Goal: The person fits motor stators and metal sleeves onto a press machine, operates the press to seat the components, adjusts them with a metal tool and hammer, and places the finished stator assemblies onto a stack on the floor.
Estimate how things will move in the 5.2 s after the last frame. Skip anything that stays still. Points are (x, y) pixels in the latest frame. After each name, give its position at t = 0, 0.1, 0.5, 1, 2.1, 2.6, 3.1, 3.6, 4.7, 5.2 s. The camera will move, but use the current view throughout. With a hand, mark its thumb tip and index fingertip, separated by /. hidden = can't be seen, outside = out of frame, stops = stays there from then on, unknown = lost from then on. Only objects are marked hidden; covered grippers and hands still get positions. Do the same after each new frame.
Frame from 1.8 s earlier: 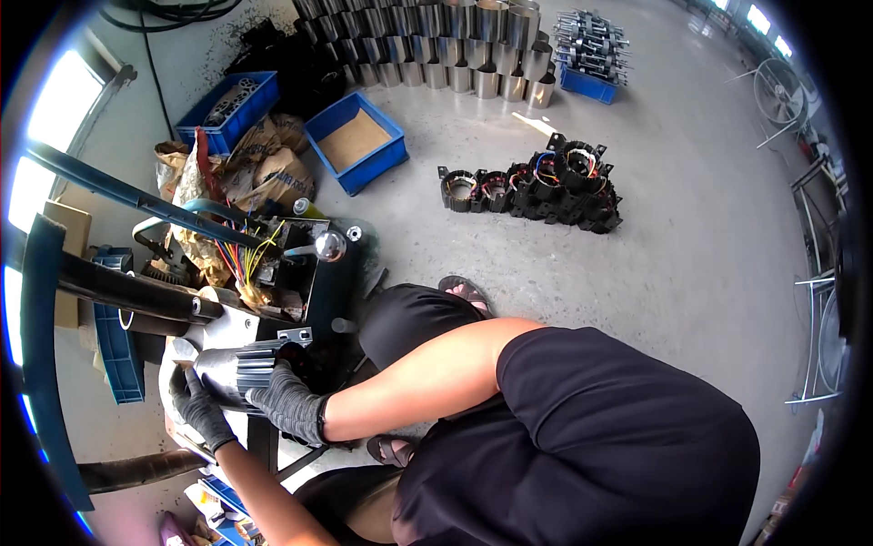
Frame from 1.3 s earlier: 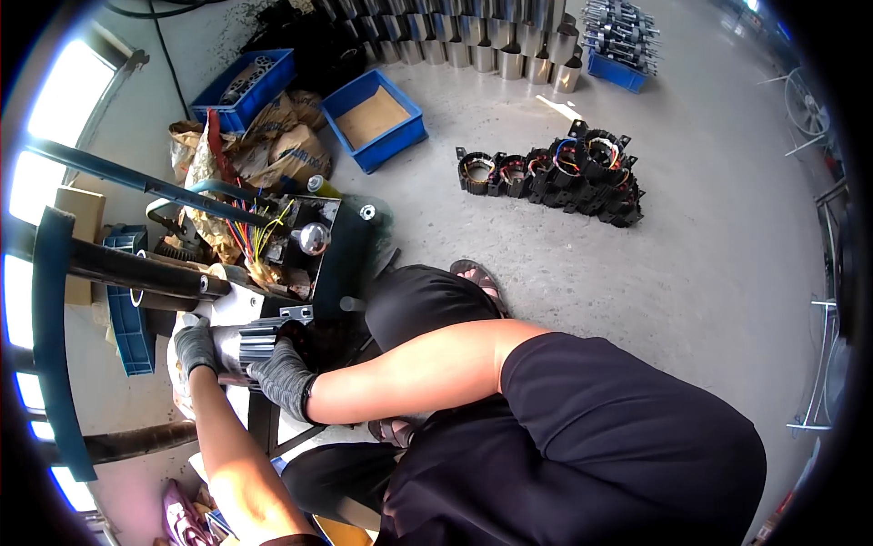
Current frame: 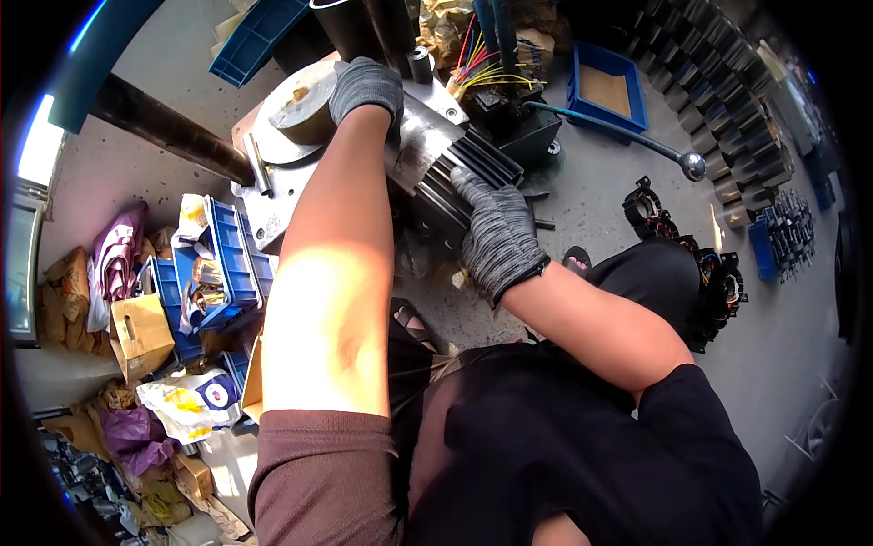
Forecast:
steel cylindrical sleeve: (413, 139) (415, 130) (383, 120) (369, 129) (381, 138) (385, 144) (412, 138) (396, 145) (360, 109) (283, 70)
black finned motor stator housing: (467, 184) (473, 172) (454, 146) (444, 157) (447, 176) (502, 230) (507, 295) stops
left hand: (389, 69)/(369, 78) (390, 65)/(369, 76) (333, 77)/(332, 88) (347, 83)/(333, 91) (355, 72)/(336, 87) (342, 73)/(329, 77) (352, 67)/(342, 78) (346, 77)/(333, 91) (356, 113)/(363, 126) (299, 79)/(336, 59)
right hand: (457, 165)/(456, 162) (466, 156)/(459, 152) (484, 149)/(471, 146) (441, 129)/(425, 137) (438, 157)/(430, 158) (497, 209)/(488, 213) (495, 297)/(500, 297) (528, 264)/(534, 256) (393, 125)/(372, 110) (292, 53)/(293, 51)

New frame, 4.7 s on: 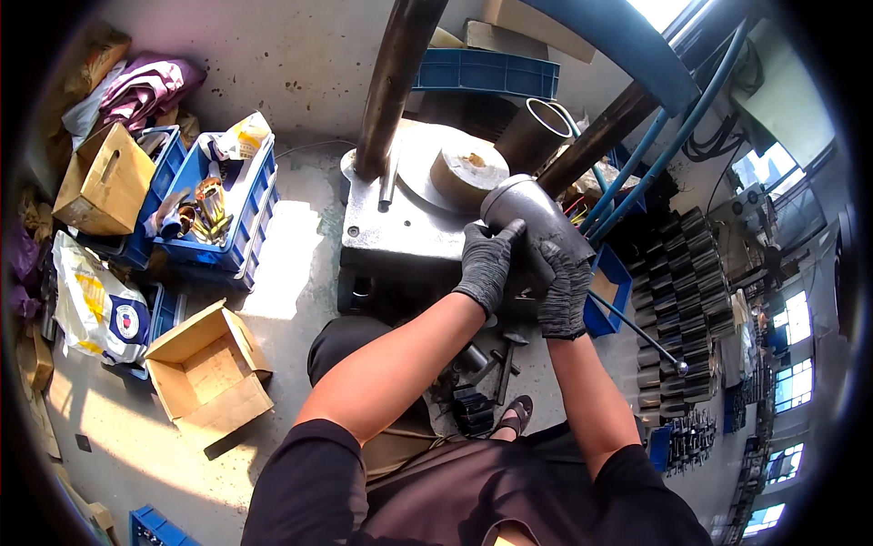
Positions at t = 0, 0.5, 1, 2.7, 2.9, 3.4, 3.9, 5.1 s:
steel cylindrical sleeve: (536, 225) (505, 141) (491, 134) hidden hidden (476, 135) stops
black finned motor stator housing: (472, 409) (472, 409) (472, 409) (472, 409) (470, 412) (502, 392) (584, 323) (571, 341)
left hand: (522, 221)/(500, 226) (495, 154)/(525, 167) (494, 166)/(497, 176) (505, 212)/(502, 214) (519, 229)/(515, 233) (541, 263)/(531, 260) (546, 348)/(540, 343) (557, 363)/(569, 347)
right hand: (542, 252)/(538, 231) (510, 132)/(506, 129) (500, 93)/(512, 91) (485, 397)/(501, 382) (477, 402)/(493, 395) (523, 369)/(512, 372) (622, 334)/(610, 319) (620, 348)/(594, 331)

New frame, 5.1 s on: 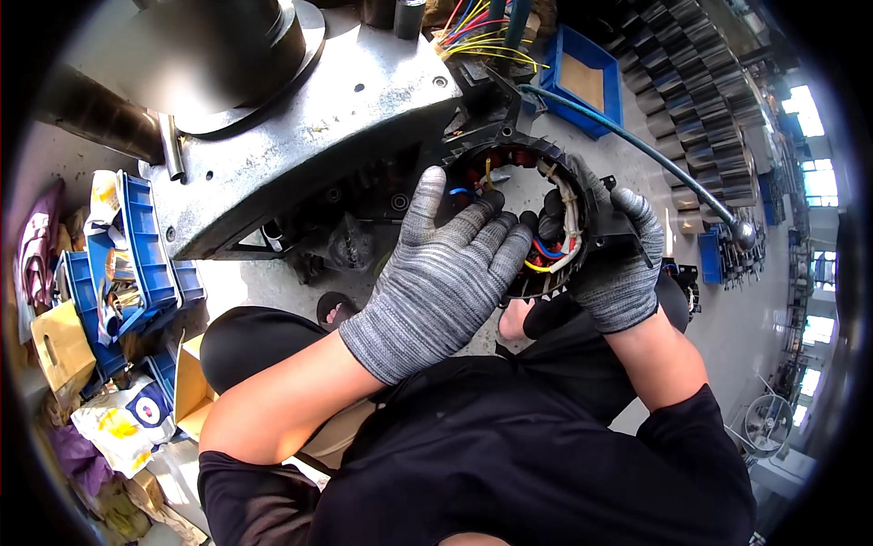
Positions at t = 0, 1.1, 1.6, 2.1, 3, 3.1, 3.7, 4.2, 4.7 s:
black finned motor stator housing: (516, 216) (518, 219) (511, 227) (508, 230) (438, 126) (425, 105) hidden outside hidden
left hand: (503, 262)/(520, 223) (492, 319)/(508, 254) (451, 300)/(465, 271) (507, 288)/(508, 236) (483, 256)/(440, 130) (487, 241)/(426, 143) unknown
right hand: (622, 190)/(567, 169) (622, 196)/(580, 174) (600, 197)/(549, 174) (594, 198)/(546, 174) (586, 103)/(541, 83) (572, 85)/(529, 66) (544, 83)/(477, 85) (492, 127)/(434, 140) (530, 149)/(466, 155)

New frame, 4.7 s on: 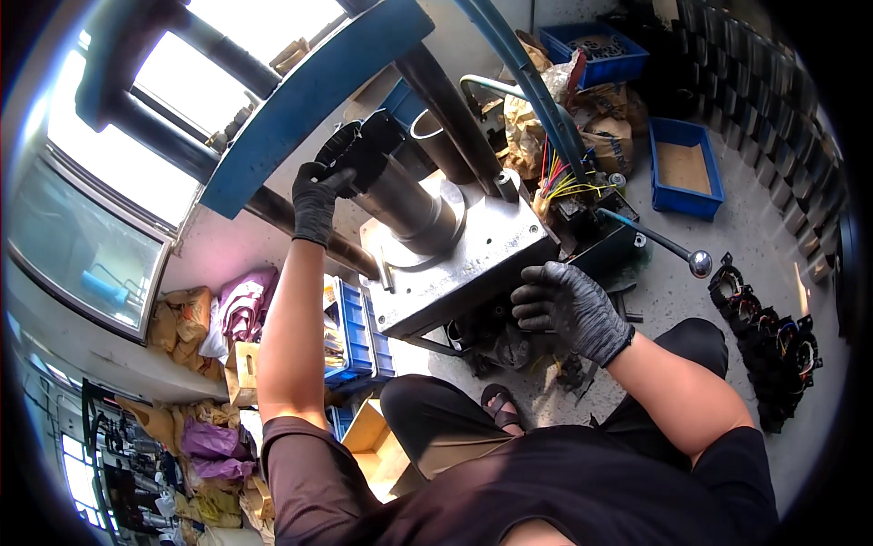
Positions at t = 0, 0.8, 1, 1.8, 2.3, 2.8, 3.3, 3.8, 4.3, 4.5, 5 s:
steel cylindrical sleeve: (394, 195) (394, 195) (394, 195) (394, 195) (394, 195) (394, 195) (394, 195) (408, 182) (413, 180) stops
left hand: (353, 171)/(333, 170) (359, 167)/(334, 159) (372, 151)/(353, 148) (377, 126)/(371, 127) (378, 133)/(371, 131) (369, 158)/(368, 141) (379, 142)/(355, 129) (440, 213)/(401, 212) stops
right hand: (551, 265)/(525, 275) (527, 317)/(514, 308) (535, 329)/(522, 317) (563, 360)/(542, 337) (578, 340)/(563, 321) (662, 251)/(647, 220) (664, 266)/(656, 247) (676, 340)/(684, 331) (676, 336)/(683, 323) stops

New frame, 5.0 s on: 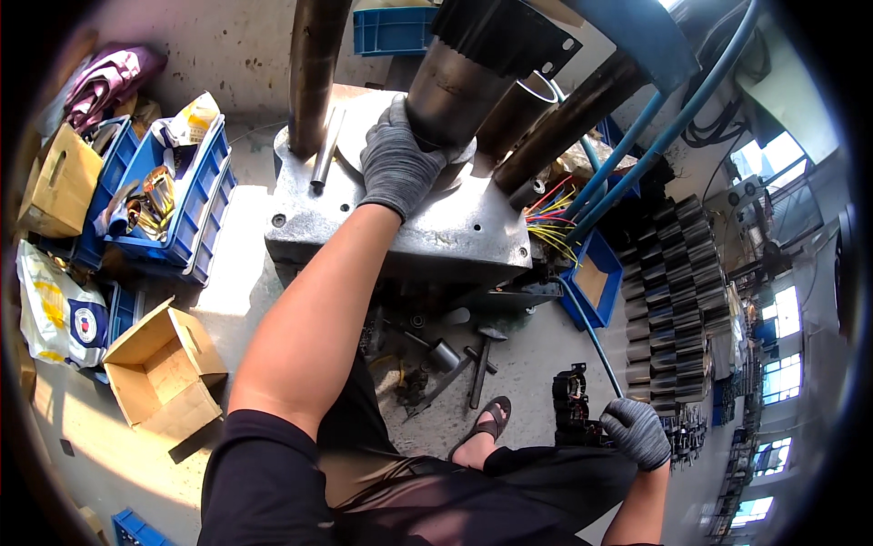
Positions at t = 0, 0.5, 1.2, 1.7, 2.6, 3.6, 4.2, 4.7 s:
right hand: (604, 422)/(608, 413) (605, 428)/(604, 419) (614, 421)/(612, 416) (619, 416)/(615, 412) (621, 413)/(616, 405) (623, 409)/(615, 403) (628, 406)/(620, 398) (633, 400)/(625, 391)

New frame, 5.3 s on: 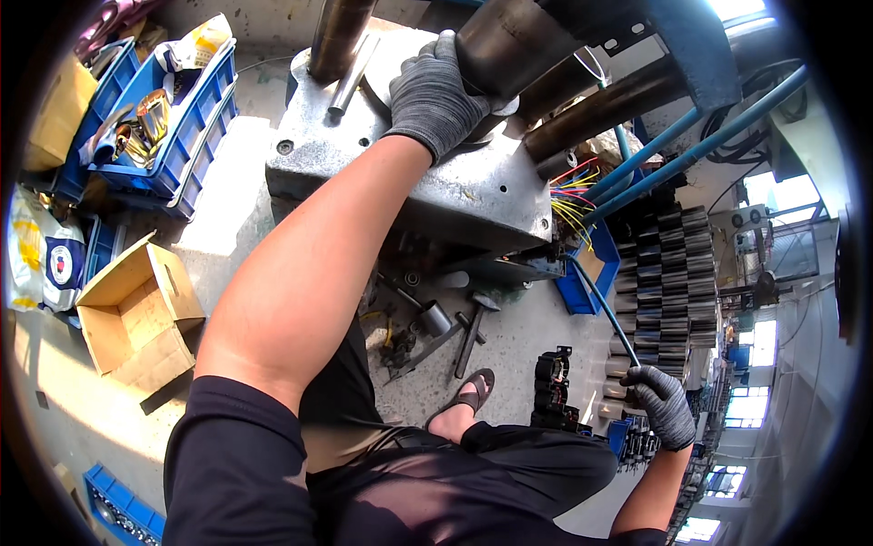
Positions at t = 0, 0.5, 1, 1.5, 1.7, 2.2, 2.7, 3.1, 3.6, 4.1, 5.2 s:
steel cylindrical sleeve: (511, 42) (510, 44) (509, 46) (515, 55) (515, 55) (515, 55) (515, 55) (515, 55) (515, 55) (508, 67) (620, 254)
black finned motor stator housing: (589, 19) (589, 19) (589, 19) (589, 19) (589, 19) (589, 19) (589, 19) (589, 19) outside (557, 16) (569, 304)
blue press lever with chrome ball knob: (610, 314) (608, 312) (645, 281) (631, 264) (632, 264) (631, 261) (634, 272) (609, 308) (583, 287) stops
left hand: (507, 105)/(444, 32) (505, 105)/(443, 34) (463, 99)/(443, 57) (365, 88)/(368, 73) (361, 86)/(361, 73) (365, 91)/(363, 90) (475, 273)/(485, 259) (518, 276)/(522, 254) (532, 153)/(528, 149) (464, 105)/(486, 140) (562, 96)/(556, 99)
right hand: (638, 389)/(630, 377) (645, 379)/(641, 368) (740, 274)/(747, 256) (733, 235)/(735, 225) (730, 234)/(734, 224) (731, 231)/(733, 221) (730, 253)/(732, 244) (664, 369)/(669, 347) outside outside/(534, 12) (602, 309)/(588, 283)

